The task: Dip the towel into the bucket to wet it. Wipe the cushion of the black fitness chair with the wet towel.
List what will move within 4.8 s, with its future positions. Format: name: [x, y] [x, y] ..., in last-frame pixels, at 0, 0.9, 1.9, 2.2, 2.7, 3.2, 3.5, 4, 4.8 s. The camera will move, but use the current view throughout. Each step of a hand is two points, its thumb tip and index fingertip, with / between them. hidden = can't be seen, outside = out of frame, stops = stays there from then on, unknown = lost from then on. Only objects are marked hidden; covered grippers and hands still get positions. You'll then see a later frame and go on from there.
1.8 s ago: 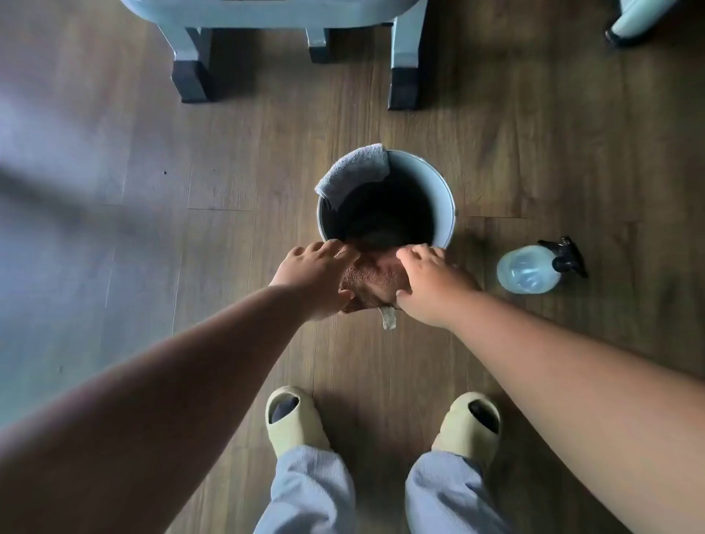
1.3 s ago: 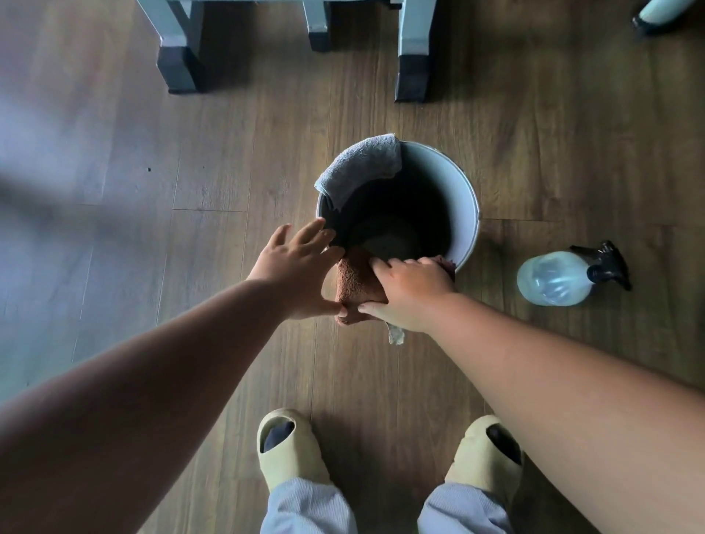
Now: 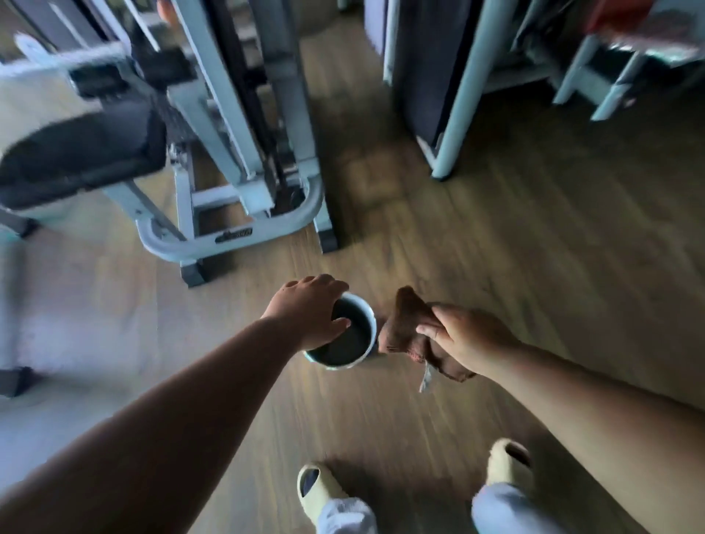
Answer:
brown towel: [422, 335] outside outside outside outside outside outside outside outside
left hand: [351, 318]/[351, 281] outside outside outside outside outside outside outside outside
right hand: [418, 325]/[432, 318] outside outside outside outside outside outside outside outside

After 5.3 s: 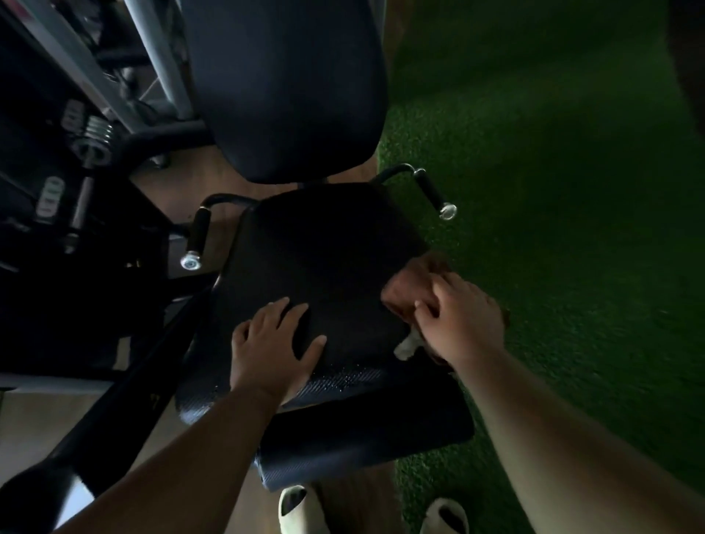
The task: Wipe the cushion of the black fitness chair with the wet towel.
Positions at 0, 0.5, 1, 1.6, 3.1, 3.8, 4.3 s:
brown towel: [432, 301] [405, 290] [387, 299] [383, 315] [388, 254] [354, 243] [339, 279]
left hand: [320, 335]/[300, 301] [320, 338]/[300, 307] [320, 339]/[300, 308] [322, 336]/[302, 305] [290, 294]/[272, 272] stops
right hand: [411, 305]/[422, 281] [394, 304]/[398, 276] [384, 319]/[382, 292] [386, 334]/[384, 304] [397, 267]/[383, 247] [361, 267]/[353, 242] [344, 301]/[334, 275]

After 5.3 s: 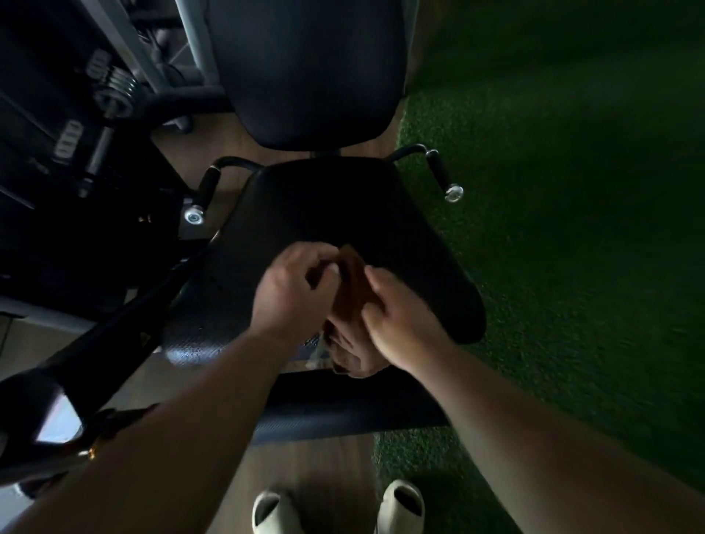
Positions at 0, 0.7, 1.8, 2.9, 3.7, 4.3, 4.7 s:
brown towel: [350, 314] [450, 314] [328, 329] [286, 333] [261, 333] [269, 322] [250, 318]
left hand: [332, 268]/[336, 254] [467, 358]/[451, 292] [327, 359]/[324, 309] [302, 372]/[291, 306] [256, 372]/[261, 311] [303, 333]/[277, 283] [266, 297]/[216, 275]
right hand: [369, 300]/[371, 265] [437, 251]/[414, 248] [418, 268]/[412, 241] [372, 262]/[381, 242] [333, 271]/[342, 245] stops

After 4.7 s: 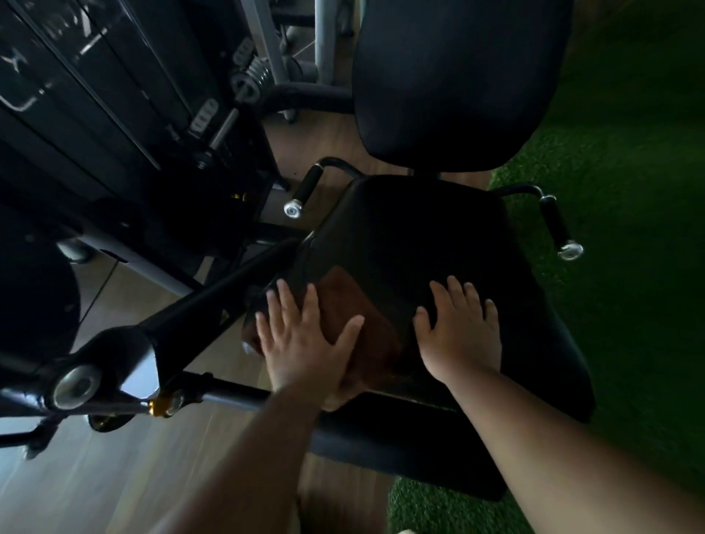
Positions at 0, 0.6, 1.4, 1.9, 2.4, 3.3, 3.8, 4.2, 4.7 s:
brown towel: [334, 334] [297, 289] [306, 274] [320, 279] [323, 276] [340, 248] [350, 222] [370, 208] [375, 190]
left hand: [357, 319]/[310, 280] [348, 296]/[289, 261] [336, 278]/[326, 236] [348, 318]/[356, 280] [339, 302]/[344, 266] [349, 281]/[359, 250] [356, 243]/[368, 221] [376, 233]/[388, 212] [384, 209]/[393, 194]
right hand: [422, 307]/[436, 280] [423, 308]/[437, 281] [416, 290]/[433, 260] [417, 289]/[432, 261] [421, 287]/[431, 259] [429, 254]/[441, 227] [428, 250]/[442, 224] stops

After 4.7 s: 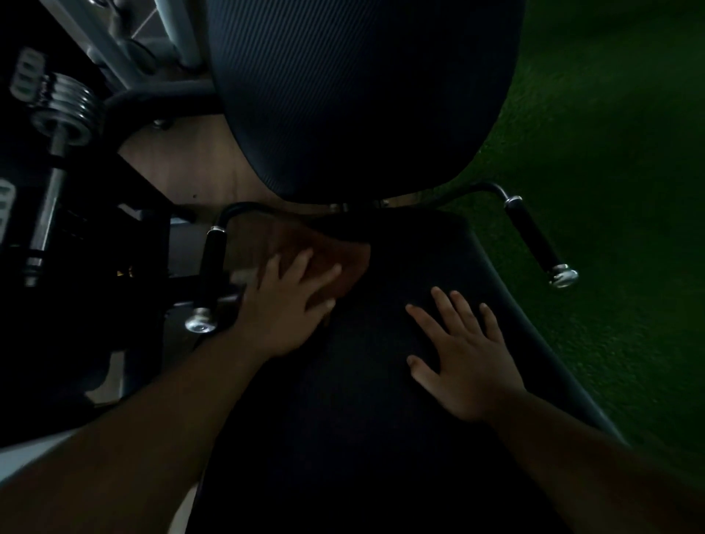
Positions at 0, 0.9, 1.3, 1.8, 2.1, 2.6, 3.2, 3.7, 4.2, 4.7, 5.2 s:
brown towel: [308, 266] [343, 229] [343, 254] [332, 428] [389, 349] [438, 362] [477, 344] [476, 296] [436, 232] [390, 219] [422, 218]
left hand: [331, 295]/[333, 261] [368, 257]/[373, 229] [373, 276]/[376, 245] [371, 510]/[375, 438] [460, 392]/[440, 335] [335, 360]/[306, 315] [332, 300]/[299, 268] stops
right hand: [408, 353]/[413, 296] [408, 352]/[412, 297] [410, 353]/[413, 297] [411, 351]/[411, 301] [469, 296]/[452, 276] [400, 401]/[395, 338] [463, 381]/[457, 326] [446, 312]/[447, 277] [414, 264]/[405, 242] [391, 235]/[382, 215] [416, 226]/[406, 211]

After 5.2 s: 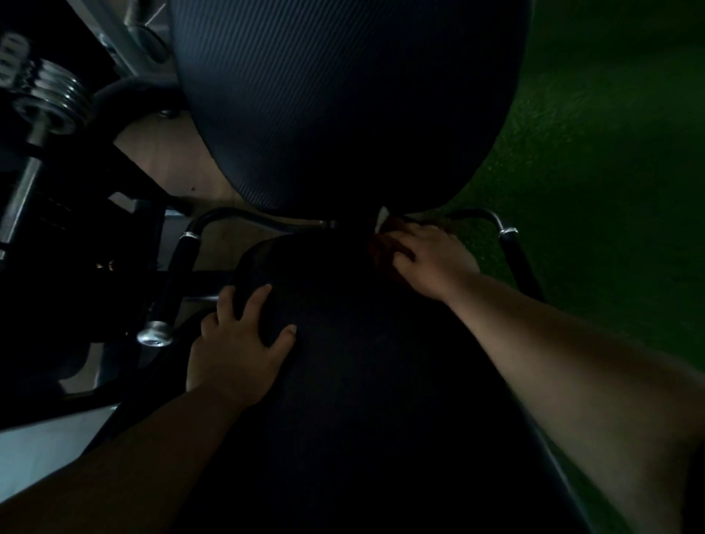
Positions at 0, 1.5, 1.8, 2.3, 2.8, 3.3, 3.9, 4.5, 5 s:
brown towel: [405, 244] [267, 259] [313, 267] [366, 276] [350, 305] [405, 367] [542, 517] outside outside
left hand: [292, 325]/[264, 282] [250, 413]/[219, 350] [234, 451]/[201, 380] [238, 449]/[215, 385] [237, 447]/[218, 390] [239, 442]/[221, 391] [240, 438]/[223, 392] [240, 444]/[222, 393] [201, 509]/[197, 427]
right hand: [396, 253]/[391, 234] [242, 291]/[240, 271] [296, 285]/[294, 264] [320, 299]/[316, 279] [321, 329]/[316, 303] [401, 416]/[380, 377] outside/[505, 482] outside outside

